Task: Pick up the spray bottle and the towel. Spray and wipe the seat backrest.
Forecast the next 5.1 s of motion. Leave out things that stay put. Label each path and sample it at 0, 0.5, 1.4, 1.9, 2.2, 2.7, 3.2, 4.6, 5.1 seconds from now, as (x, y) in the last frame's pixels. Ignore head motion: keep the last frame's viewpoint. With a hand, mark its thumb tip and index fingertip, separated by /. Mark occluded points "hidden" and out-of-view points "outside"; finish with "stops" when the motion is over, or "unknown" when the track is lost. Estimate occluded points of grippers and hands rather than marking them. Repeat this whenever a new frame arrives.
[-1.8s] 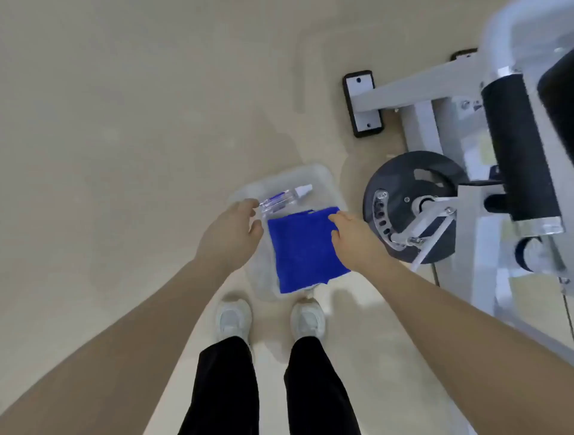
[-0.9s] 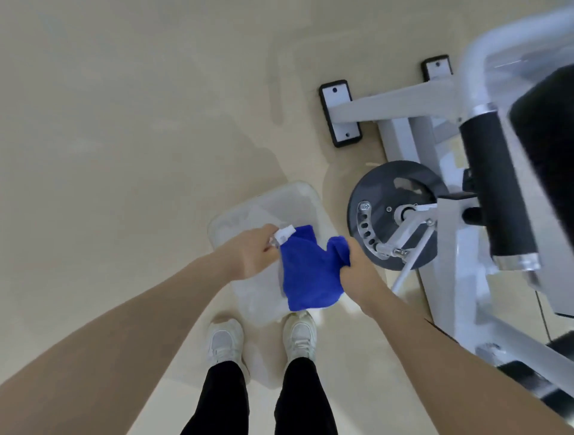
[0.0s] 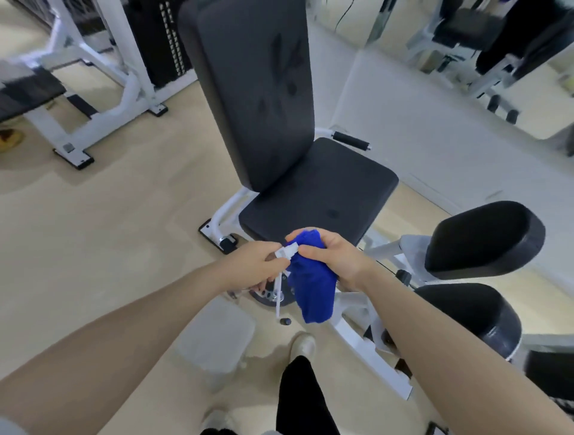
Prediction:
small clear spray bottle with white nozzle: (276, 257) (363, 210) (262, 171) (275, 105) (282, 70) (292, 19) (247, 70) (197, 66) (207, 64)
blue microfiber towel: (312, 277) (397, 223) (292, 198) (334, 116) (320, 79) (329, 98) (311, 125) (255, 11) (299, 9)
left hand: (287, 256)/(274, 269) (370, 211)/(372, 193) (274, 173)/(290, 141) (270, 77)/(279, 44) (266, 54)/(274, 27) (282, 29)/(300, 3) (239, 77)/(249, 59) (205, 48)/(188, 34) (211, 56)/(185, 33)
right hand: (296, 248)/(288, 242) (377, 193)/(376, 205) (302, 174)/(297, 169) (332, 98)/(327, 103) (343, 65)/(334, 69) (339, 84)/(339, 82) (321, 104)/(323, 106) outside outside

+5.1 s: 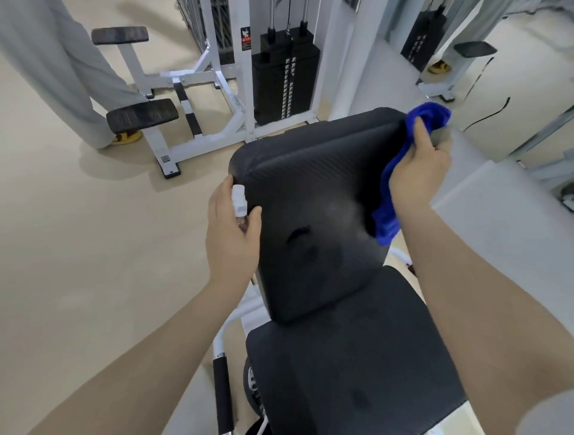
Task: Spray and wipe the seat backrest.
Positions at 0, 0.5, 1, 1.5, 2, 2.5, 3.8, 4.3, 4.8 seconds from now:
small clear spray bottle with white nozzle: (241, 219) (241, 225) (246, 245) (244, 246) (238, 248) (227, 264) (235, 250) (226, 221) (293, 223)
blue microfiber towel: (400, 168) (370, 197) (375, 222) (366, 225) (332, 217) (286, 239) (251, 212) (312, 189) (377, 164)
left hand: (252, 208)/(232, 175) (252, 208)/(232, 186) (256, 231)/(233, 199) (260, 233)/(253, 199) (255, 236)/(240, 201) (244, 253)/(245, 249) (249, 251)/(251, 242) (245, 211)/(245, 178) (311, 213)/(315, 178)
right hand: (418, 149)/(416, 119) (384, 185)/(398, 162) (399, 213)/(411, 197) (373, 215)/(390, 192) (324, 215)/(326, 196) (273, 257)/(264, 234) (239, 225)/(234, 197) (315, 166)/(320, 143) (382, 141)/(381, 111)

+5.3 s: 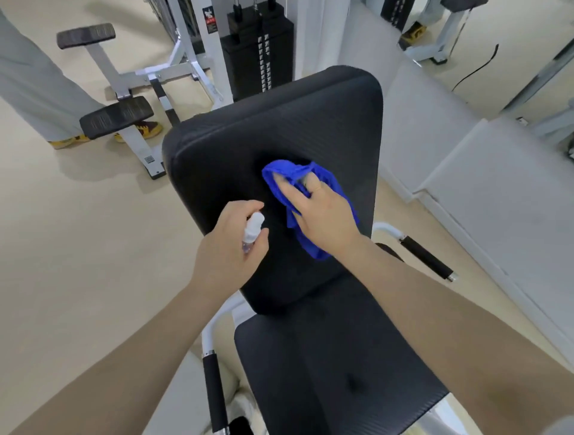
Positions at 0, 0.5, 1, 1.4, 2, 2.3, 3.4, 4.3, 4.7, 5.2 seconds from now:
small clear spray bottle with white nozzle: (248, 242) (230, 268) (248, 298) (307, 279) (294, 275) (253, 294) (269, 316) (274, 294) (269, 289) (283, 287)
blue microfiber towel: (306, 199) (278, 218) (288, 263) (386, 328) (372, 317) (339, 298) (316, 285) (324, 269) (318, 235) (345, 224)
left hand: (265, 229)/(263, 204) (237, 265)/(239, 250) (253, 312)/(262, 278) (316, 274)/(343, 254) (297, 286)/(316, 265) (259, 296)/(278, 273) (259, 318)/(286, 301) (257, 303)/(289, 283) (253, 301)/(286, 281) (269, 301)/(299, 276)
right hand: (296, 205)/(275, 167) (270, 229)/(241, 197) (298, 266)/(276, 239) (407, 294)/(405, 275) (377, 285)/(371, 269) (350, 273)/(355, 262) (323, 279)/(322, 258) (333, 258)/(343, 242) (332, 222)/(335, 204) (358, 211)/(358, 192)

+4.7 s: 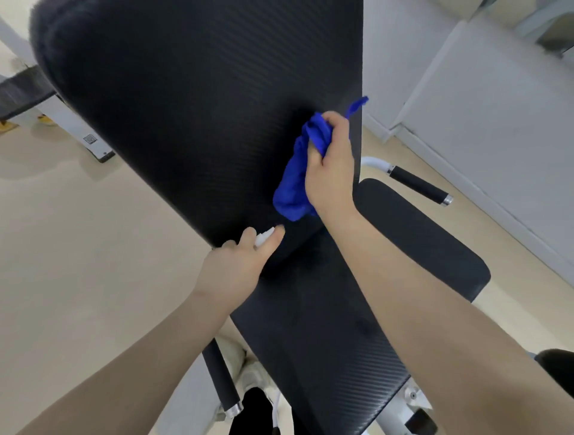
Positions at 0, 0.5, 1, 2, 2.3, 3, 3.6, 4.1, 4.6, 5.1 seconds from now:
small clear spray bottle with white nozzle: (256, 244) (272, 239) (280, 237) (217, 280) (205, 267) (200, 266) (216, 272) (215, 274) (205, 281) (182, 265)
blue microfiber towel: (302, 166) (332, 149) (348, 166) (288, 178) (296, 172) (266, 244) (288, 265) (295, 256) (235, 234) (247, 229)
left hand: (240, 261)/(274, 231) (259, 258)/(288, 223) (269, 246)/(295, 219) (227, 277)/(222, 273) (216, 261)/(211, 268) (217, 253)/(210, 260) (233, 257)/(224, 258) (229, 261)/(224, 271) (217, 275)/(223, 260) (199, 251)/(205, 248)
right hand: (317, 145)/(317, 122) (345, 129)/(341, 105) (362, 147)/(361, 127) (278, 188)/(272, 170) (291, 179)/(292, 152) (266, 239)/(270, 223) (305, 246)/(306, 239) (309, 236)/(315, 231) (232, 256)/(226, 228) (247, 225)/(245, 212)

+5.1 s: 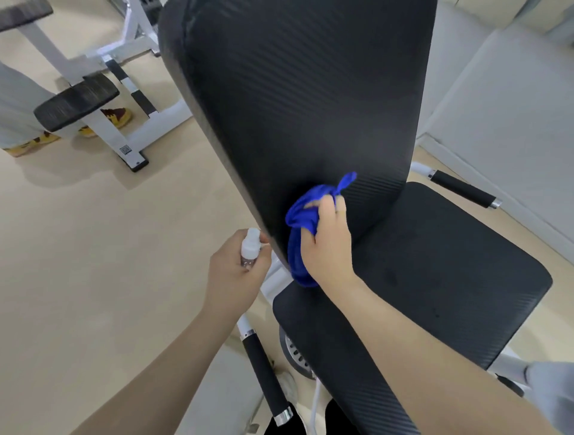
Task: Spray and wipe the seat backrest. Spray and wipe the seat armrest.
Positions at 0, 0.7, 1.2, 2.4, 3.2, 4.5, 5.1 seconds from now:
small clear spray bottle with white nozzle: (248, 259) (252, 248) (293, 251) (462, 190) hidden (425, 195) (426, 196)
blue microfiber towel: (309, 226) (285, 174) (333, 143) (471, 241) (473, 240) (441, 179) (469, 189)
left hand: (264, 246)/(271, 243) (268, 241)/(264, 246) (311, 244)/(318, 242) (473, 189)/(480, 167) (459, 178)/(464, 169) (435, 183)/(435, 178) (437, 183)/(435, 179)
right hand: (308, 222)/(307, 210) (268, 187)/(270, 165) (333, 125)/(335, 106) (489, 231)/(494, 221) (484, 232)/(490, 225) (436, 176)/(435, 165) (453, 192)/(469, 188)

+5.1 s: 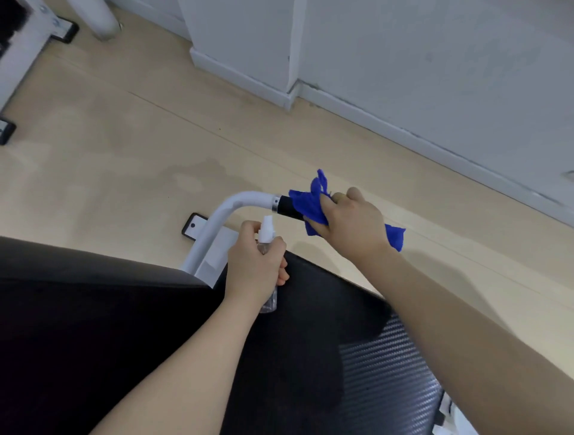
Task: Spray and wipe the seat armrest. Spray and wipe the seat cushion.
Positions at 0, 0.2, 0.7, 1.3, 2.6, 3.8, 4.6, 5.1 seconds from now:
small clear spray bottle with white nozzle: (266, 265) (269, 265) (268, 265) (266, 264) outside outside (285, 405) (219, 381)
blue microfiber towel: (332, 213) (327, 209) (333, 214) (321, 208) outside outside outside outside
left hand: (277, 236)/(273, 228) (279, 237)/(275, 231) (279, 239)/(277, 235) (277, 238)/(275, 234) (310, 411)/(328, 356) outside (290, 410)/(299, 362) (218, 386)/(219, 365)
right hand: (313, 222)/(331, 212) (311, 228)/(311, 203) (309, 199)/(304, 182) (296, 223)/(268, 196) outside/(367, 396) outside outside outside

